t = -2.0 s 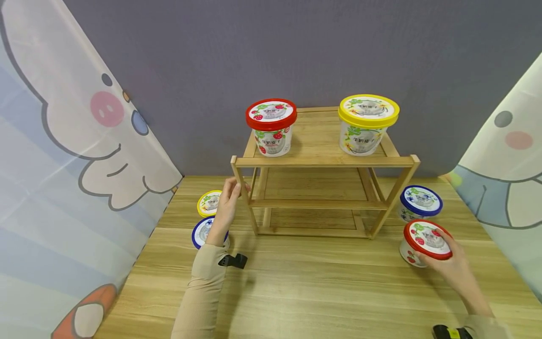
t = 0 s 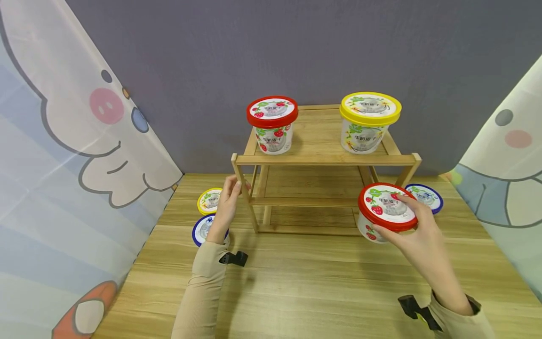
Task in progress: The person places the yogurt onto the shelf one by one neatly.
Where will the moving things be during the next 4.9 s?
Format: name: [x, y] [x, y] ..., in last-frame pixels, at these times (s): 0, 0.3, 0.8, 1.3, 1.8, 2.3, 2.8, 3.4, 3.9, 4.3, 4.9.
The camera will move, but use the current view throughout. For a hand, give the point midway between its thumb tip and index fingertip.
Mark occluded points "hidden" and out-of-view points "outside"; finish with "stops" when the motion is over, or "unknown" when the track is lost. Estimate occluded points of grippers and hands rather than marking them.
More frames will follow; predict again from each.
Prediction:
red-lidded strawberry yogurt cup: [385, 213] [369, 208] [336, 200] [307, 193] [290, 185] [280, 182] [276, 180] stops
right hand: [394, 212] [373, 208] [338, 199] [307, 191] [288, 179] [279, 169] [275, 164] [275, 165] [275, 166] stops

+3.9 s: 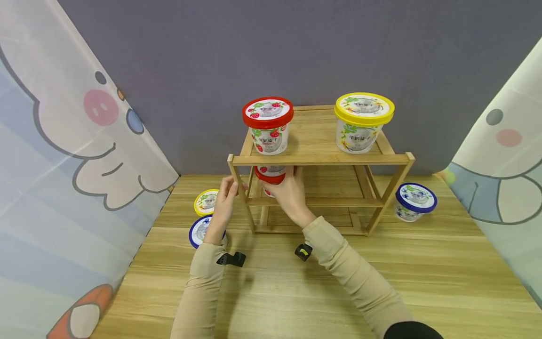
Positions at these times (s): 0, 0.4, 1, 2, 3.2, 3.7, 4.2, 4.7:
right hand: [271, 166] [272, 168] [271, 170] [289, 185] [341, 206] [368, 211] [395, 213] [413, 213]

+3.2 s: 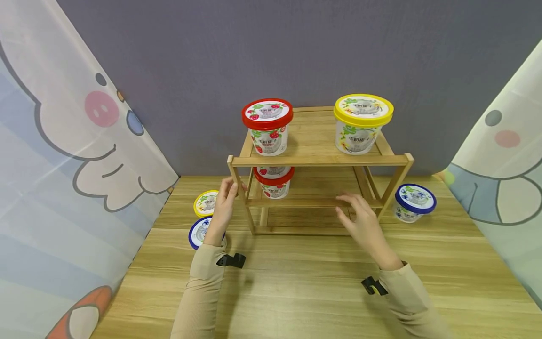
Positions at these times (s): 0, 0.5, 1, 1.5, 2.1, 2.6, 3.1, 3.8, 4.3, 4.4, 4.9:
right hand: [340, 207] [367, 212] [394, 214] [412, 213] [422, 204] [423, 200] [420, 199] [418, 202] stops

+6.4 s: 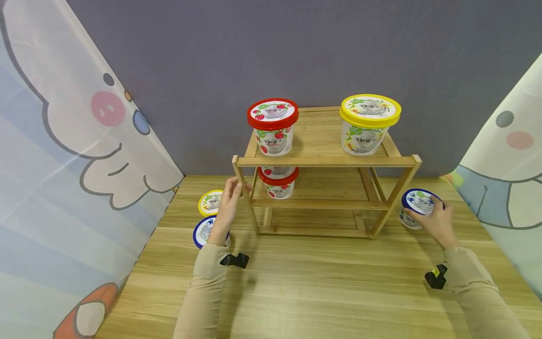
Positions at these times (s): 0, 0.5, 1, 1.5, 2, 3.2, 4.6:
blue-lidded blueberry yogurt cup: [420, 208] [421, 209] [425, 207] [429, 203] [437, 207] [420, 212] [362, 193]
right hand: [428, 205] [429, 206] [434, 204] [442, 201] [452, 203] [430, 212] [366, 190]

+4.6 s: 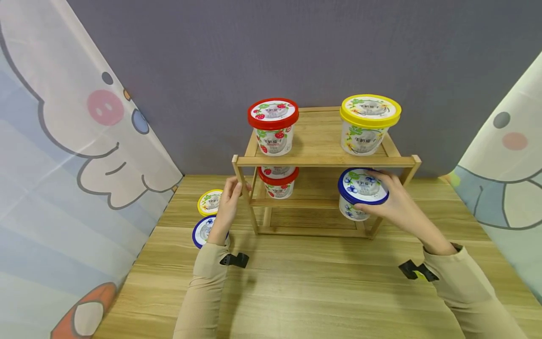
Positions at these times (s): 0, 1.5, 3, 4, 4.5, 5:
blue-lidded blueberry yogurt cup: [362, 193] [352, 182] stops
right hand: [366, 190] [357, 164] [359, 163] [390, 186] [422, 187] [421, 182]

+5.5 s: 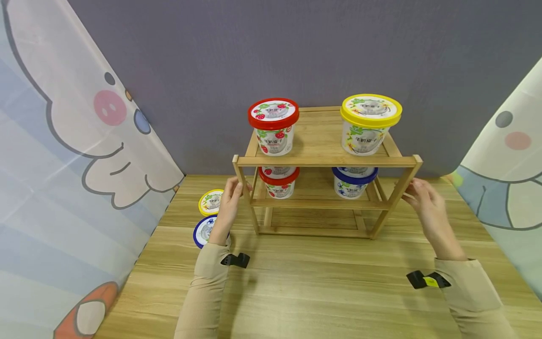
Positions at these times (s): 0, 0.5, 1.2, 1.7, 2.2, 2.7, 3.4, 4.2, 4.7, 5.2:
left hand: [240, 182] [240, 182] [240, 180] [225, 189] [212, 205] [210, 225] [214, 236] [215, 239] [218, 238] [220, 237]

